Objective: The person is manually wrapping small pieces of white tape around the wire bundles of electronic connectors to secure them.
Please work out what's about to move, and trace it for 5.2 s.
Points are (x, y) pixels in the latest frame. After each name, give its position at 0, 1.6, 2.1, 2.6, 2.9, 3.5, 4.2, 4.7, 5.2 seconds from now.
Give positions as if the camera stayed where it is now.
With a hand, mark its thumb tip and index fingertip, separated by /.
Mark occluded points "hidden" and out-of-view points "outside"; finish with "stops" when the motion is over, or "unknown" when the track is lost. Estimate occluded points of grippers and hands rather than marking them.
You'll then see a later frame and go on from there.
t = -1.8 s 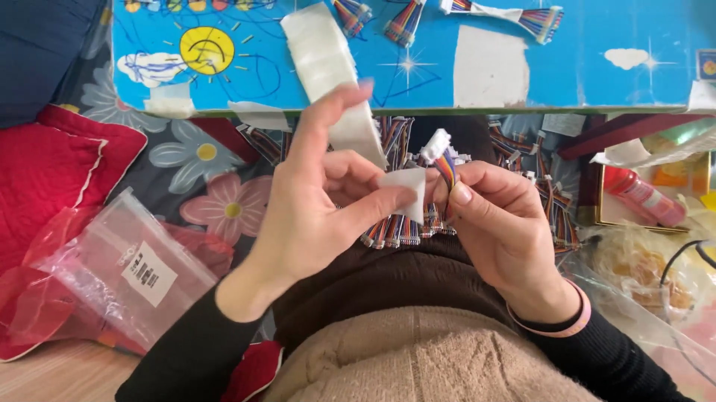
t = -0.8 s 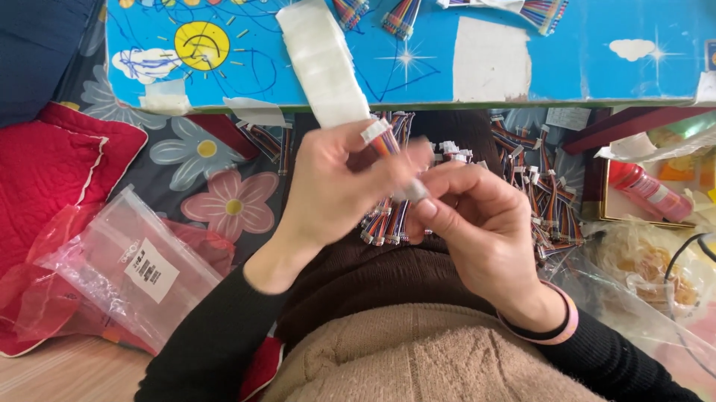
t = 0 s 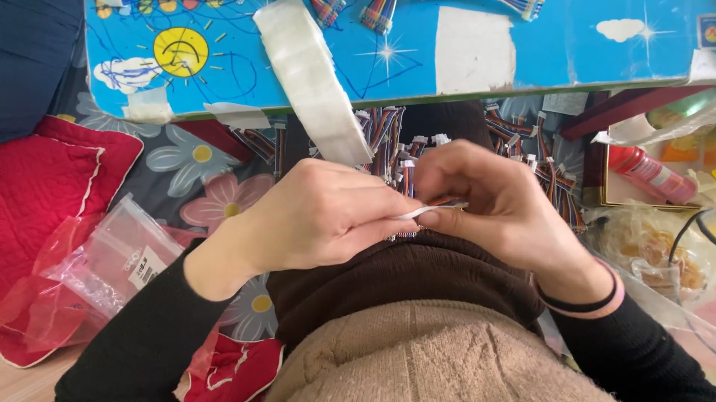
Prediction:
multicolored wire bundle with white connectors: hidden hidden (452, 179) (432, 172) (415, 180) (391, 139) (397, 107) (399, 105) (424, 125)
small piece of white tape: hidden hidden hidden hidden hidden hidden hidden (352, 144) (369, 212)
left hand: (409, 229)/(415, 212) outside/(285, 19) (431, 140)/(425, 116) (438, 149)/(435, 141) (423, 141)/(414, 139) (348, 175)/(344, 162) (342, 123)/(344, 135) (346, 137)/(350, 128) (370, 229)/(353, 215)
right hand: (421, 219)/(427, 204) (462, 145)/(468, 145) (452, 160)/(455, 158) (455, 162)/(440, 149) (414, 204)/(392, 217) (394, 168)/(376, 170) (397, 128)/(388, 143) (402, 124)/(391, 137) (414, 148)/(398, 149)

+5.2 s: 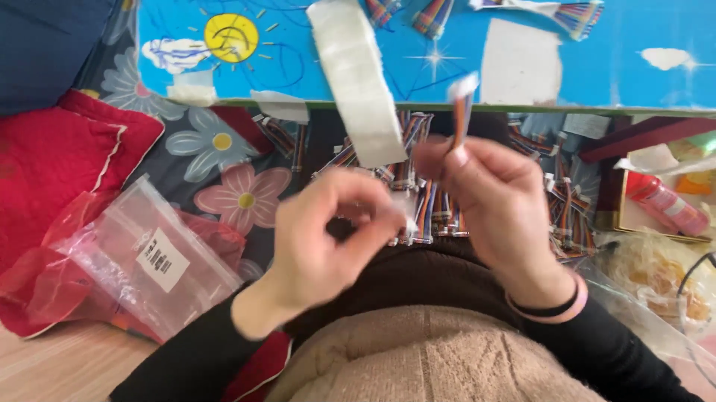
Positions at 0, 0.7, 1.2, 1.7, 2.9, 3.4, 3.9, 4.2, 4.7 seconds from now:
multicolored wire bundle with white connectors: (459, 132) (434, 141) (439, 167) (431, 204) (440, 211) (379, 113) outside stops
multicolored wire bundle with white connectors: hidden hidden hidden hidden hidden (427, 201) (429, 200) (434, 180) (421, 216)
small piece of white tape: (403, 212) (424, 156) (436, 173) (438, 194) (440, 211) hidden hidden hidden hidden
left hand: (401, 230)/(387, 214) (436, 150)/(397, 156) (403, 151)/(400, 149) (431, 220)/(415, 225) (439, 204)/(406, 202) (412, 101)/(433, 108) (442, 211)/(441, 176) (446, 182)/(432, 190) (424, 231)/(423, 222)
right hand: (449, 154)/(431, 153) (444, 185)/(432, 155) (456, 186)/(462, 183) (448, 210)/(452, 212) (443, 216)/(436, 199) (427, 176)/(429, 161) (441, 180)/(445, 175) (456, 185)/(448, 159) (419, 231)/(409, 242)

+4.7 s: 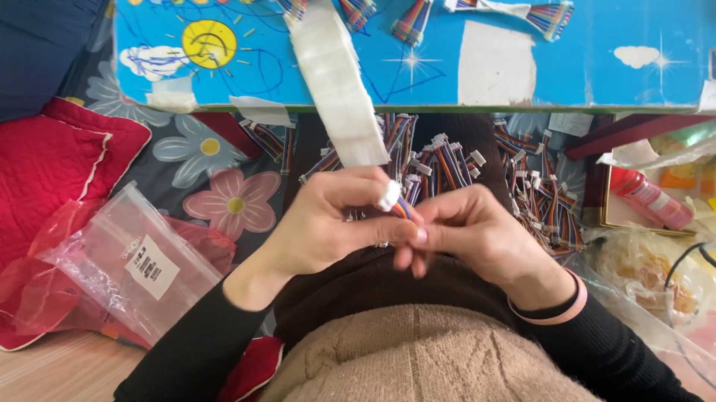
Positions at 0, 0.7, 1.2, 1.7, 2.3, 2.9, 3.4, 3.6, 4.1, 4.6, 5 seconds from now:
multicolored wire bundle with white connectors: (412, 217) (402, 128) (403, 129) (405, 126) (452, 175) (424, 167) (410, 162) (399, 183) (410, 200) (411, 230) (406, 223)
small piece of white tape: hidden hidden hidden (368, 159) (380, 172) (414, 194) (400, 172) (396, 177) (429, 195) (433, 235) (435, 229)
left hand: (413, 231)/(412, 223) (369, 129)/(360, 135) (369, 133)/(361, 138) (369, 166)/(359, 164) (406, 198)/(367, 147) (424, 192)/(408, 191) (426, 170)/(399, 175) (413, 152)/(400, 158) (419, 212)/(421, 208) (426, 250)/(419, 236) (411, 215)/(420, 228)
right hand: (409, 232)/(400, 243) (406, 149)/(391, 142) (407, 149)/(392, 143) (408, 147)/(394, 147) (450, 196)/(438, 202) (428, 183)/(420, 170) (427, 195)/(427, 181) (424, 207)/(434, 197) (466, 218)/(468, 214) (453, 235)/(441, 228) (473, 246)/(450, 230)

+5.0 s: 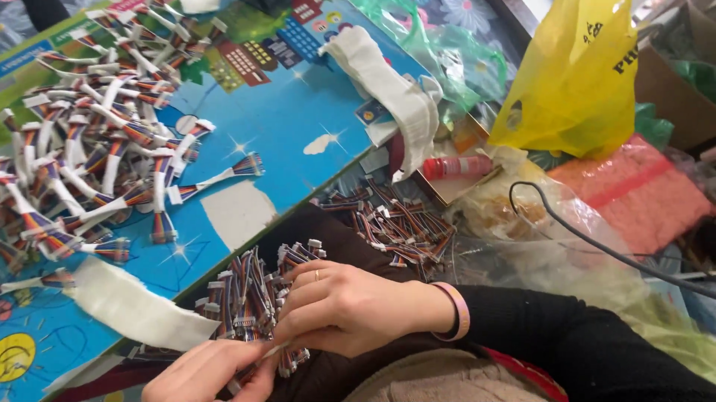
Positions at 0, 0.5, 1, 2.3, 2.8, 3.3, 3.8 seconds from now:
multicolored wire bundle with white connectors: (272, 349) (267, 343) (286, 316) hidden hidden hidden hidden
small piece of white tape: (272, 349) (279, 332) (286, 316) hidden hidden hidden hidden
white paper tissue: hidden hidden hidden hidden hidden (504, 142) (360, 224)
left hand: (260, 347)/(269, 353) (274, 346)/(262, 349) (272, 323)/(263, 342) unknown
right hand: (289, 347)/(274, 345) (288, 325)/(274, 338) (305, 304)/(300, 311) unknown

